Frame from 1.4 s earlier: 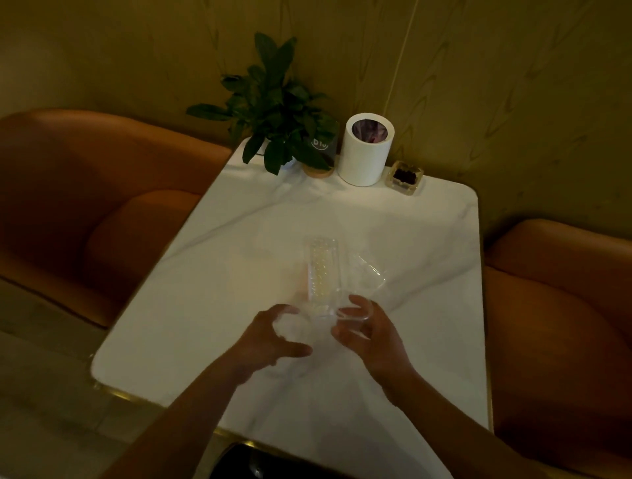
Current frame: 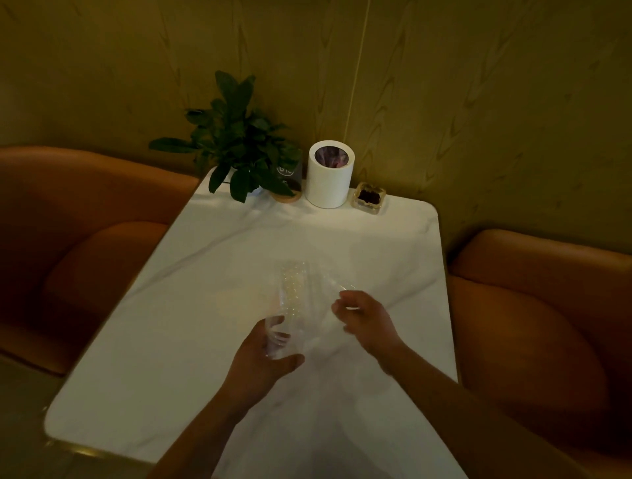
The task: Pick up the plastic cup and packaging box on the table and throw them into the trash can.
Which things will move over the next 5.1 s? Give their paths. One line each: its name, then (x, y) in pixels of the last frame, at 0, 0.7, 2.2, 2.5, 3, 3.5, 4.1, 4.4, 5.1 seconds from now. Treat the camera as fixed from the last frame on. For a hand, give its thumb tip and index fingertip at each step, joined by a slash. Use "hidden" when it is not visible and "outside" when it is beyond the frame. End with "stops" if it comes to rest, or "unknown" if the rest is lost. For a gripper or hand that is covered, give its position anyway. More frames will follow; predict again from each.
clear plastic cup: (283, 336) (280, 325) (234, 361) (229, 367) (216, 392) outside outside outside outside
clear packaging box with red label: (295, 293) (295, 293) (295, 293) (292, 291) (293, 322) (290, 416) outside outside outside
left hand: (304, 359)/(288, 320) (298, 355)/(284, 319) (259, 384)/(238, 364) (252, 390)/(233, 371) (244, 405)/(216, 391) outside outside outside outside
right hand: (329, 307)/(334, 294) (334, 293)/(345, 279) (276, 313)/(309, 290) (284, 319)/(312, 294) (294, 354)/(311, 318) (318, 475)/(311, 406) outside outside outside

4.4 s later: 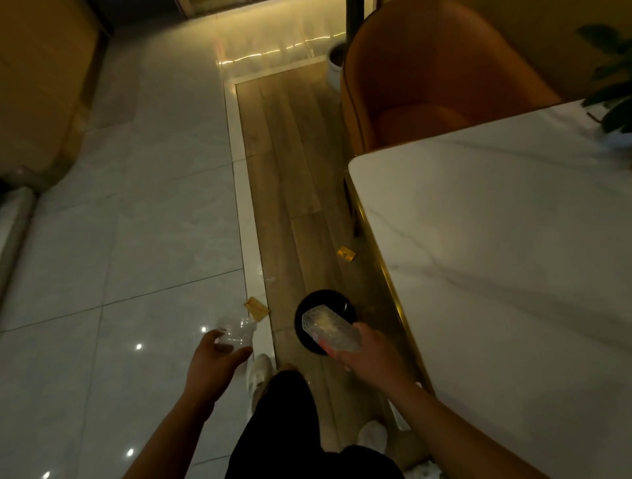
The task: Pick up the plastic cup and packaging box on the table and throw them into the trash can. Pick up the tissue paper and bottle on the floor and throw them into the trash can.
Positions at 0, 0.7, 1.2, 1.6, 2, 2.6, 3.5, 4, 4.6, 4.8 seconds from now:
clear plastic cup: (236, 333) (289, 296) (312, 308) hidden hidden hidden hidden hidden hidden hidden
left hand: (252, 347)/(229, 332) (293, 303)/(283, 293) (311, 314)/(304, 309) (315, 320)/(309, 310) (310, 322)/(310, 313) (306, 345)/(308, 333) outside/(351, 474) (382, 467)/(386, 455) (407, 412)/(408, 384) (403, 415)/(406, 391)
right hand: (328, 348)/(351, 323) (318, 311)/(336, 317) (325, 322)/(339, 316) (327, 326)/(338, 317) (329, 328)/(338, 324) (334, 365)/(342, 365) outside outside (432, 460)/(461, 469) (421, 459)/(449, 463)

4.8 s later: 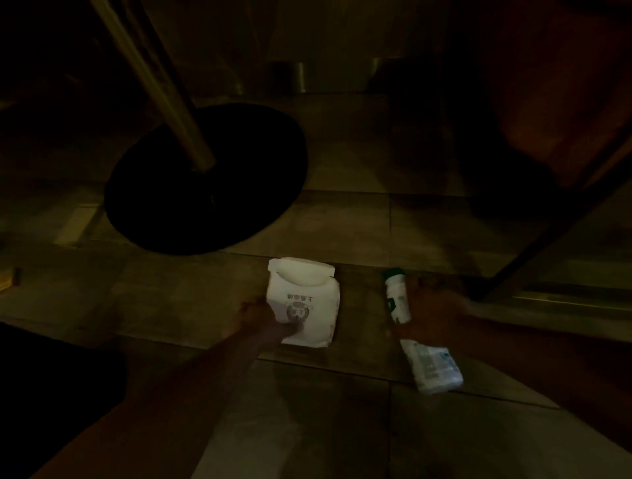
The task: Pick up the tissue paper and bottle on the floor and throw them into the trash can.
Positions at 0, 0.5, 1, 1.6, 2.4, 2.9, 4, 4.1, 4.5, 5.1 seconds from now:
white tissue paper pack: (304, 302) (314, 285) (305, 272) (341, 377) hidden hidden hidden hidden hidden outside
white bottle with green cap: (420, 334) (415, 313) (395, 313) outside hidden hidden hidden hidden hidden outside
left hand: (305, 322)/(276, 297) (303, 296)/(290, 285) (293, 282)/(277, 262) (311, 448)/(288, 380) unknown
right hand: (386, 326)/(405, 277) (381, 306)/(395, 253) (369, 309)/(384, 253) outside/(549, 360) unknown

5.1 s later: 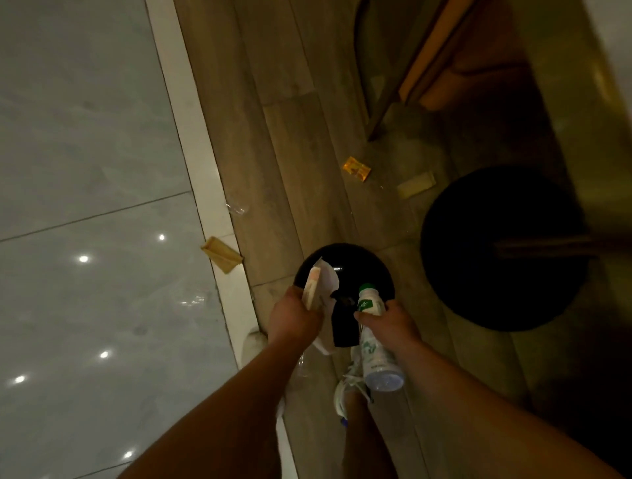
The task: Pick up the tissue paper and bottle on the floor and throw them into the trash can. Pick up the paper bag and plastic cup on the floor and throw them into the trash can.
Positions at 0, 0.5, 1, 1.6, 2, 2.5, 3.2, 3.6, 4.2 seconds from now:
white bottle with green cap: (376, 338) (357, 275) stops
left hand: (320, 306)/(308, 293) (325, 306)/(312, 285) (309, 332)/(300, 307) (60, 465)/(87, 387) outside outside outside outside (329, 119)/(340, 129)
right hand: (353, 312)/(378, 308) (361, 303)/(380, 298) (366, 320)/(385, 306) (328, 390)/(345, 370) (238, 238)/(276, 235) (286, 74)/(312, 98) outside/(366, 44) (326, 39)/(328, 69) (301, 156)/(304, 169)

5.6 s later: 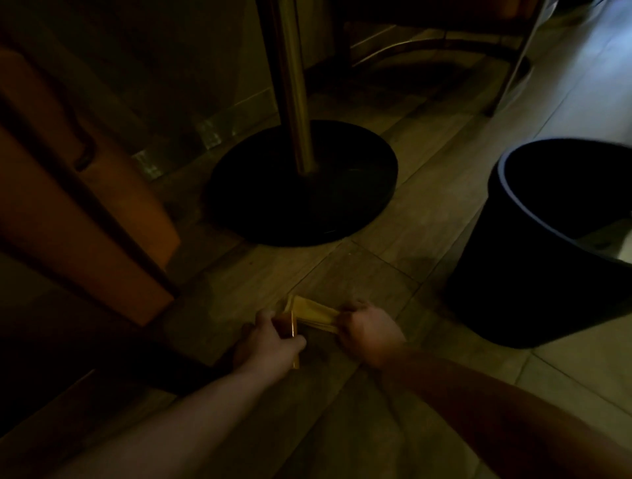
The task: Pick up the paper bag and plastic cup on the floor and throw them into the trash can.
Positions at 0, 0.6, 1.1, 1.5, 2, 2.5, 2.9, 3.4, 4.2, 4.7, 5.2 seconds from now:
small orange packet: (290, 334) (511, 394) outside outside outside outside outside outside outside outside outside
flat brown paper bag: (317, 314) (560, 452) outside outside outside outside outside outside outside outside outside
left hand: (304, 337)/(275, 309) (522, 441)/(541, 388) outside/(549, 478) outside outside/(572, 471) outside/(566, 458) outside/(623, 472) outside outside outside outside
right hand: (342, 331)/(340, 325) outside outside outside outside outside outside outside outside outside outside

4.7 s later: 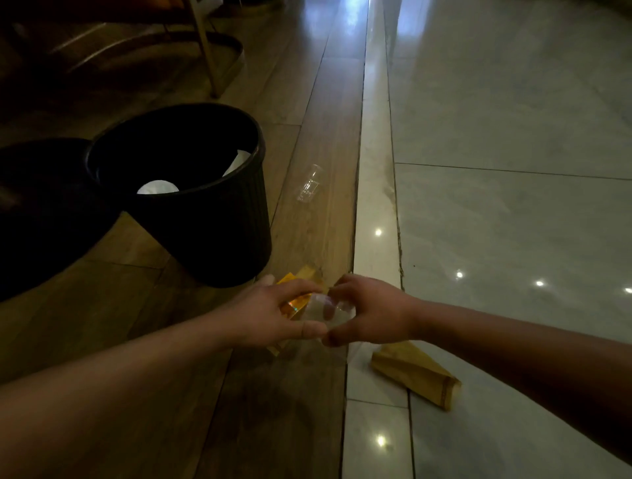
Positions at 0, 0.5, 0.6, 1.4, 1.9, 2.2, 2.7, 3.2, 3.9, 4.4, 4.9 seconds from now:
small orange packet: (291, 295) (307, 315) (300, 319) (290, 307) (287, 307) (293, 299) (320, 319) (328, 319) (290, 321) (293, 304) (330, 200)
flat brown paper bag: (292, 307) (306, 328) (294, 330) (293, 330) (291, 333) (291, 321) (321, 342) (337, 338) (299, 339) (300, 321) (349, 224)
creased brown paper bag: (416, 373) (416, 373) (416, 373) (416, 373) (416, 373) (416, 373) (416, 373) (416, 373) (416, 373) (463, 335) (529, 282)
clear plastic cup: (324, 312) (336, 336) (331, 338) (334, 314) (334, 309) (335, 301) (359, 340) (379, 366) (402, 346) (389, 364) (472, 223)
clear plastic cup: (357, 317) (362, 333) (363, 337) (371, 311) (367, 302) (359, 297) hidden hidden hidden hidden hidden
left hand: (323, 325)/(320, 283) (328, 347)/(327, 308) (321, 348)/(320, 311) (314, 320)/(311, 296) (317, 314)/(312, 295) (321, 303)/(315, 287) (342, 338)/(334, 300) (341, 338)/(335, 298) (301, 345)/(305, 304) (305, 327)/(307, 288) (358, 230)/(348, 170)
right hand: (321, 336)/(321, 313) (336, 354)/(335, 326) (341, 340)/(342, 320) (377, 350)/(347, 275) (351, 315)/(345, 264) (349, 287)/(347, 270) (358, 267)/(354, 287) (349, 316)/(354, 306) (392, 369)/(396, 327) (389, 390)/(389, 345) (449, 256)/(459, 229)

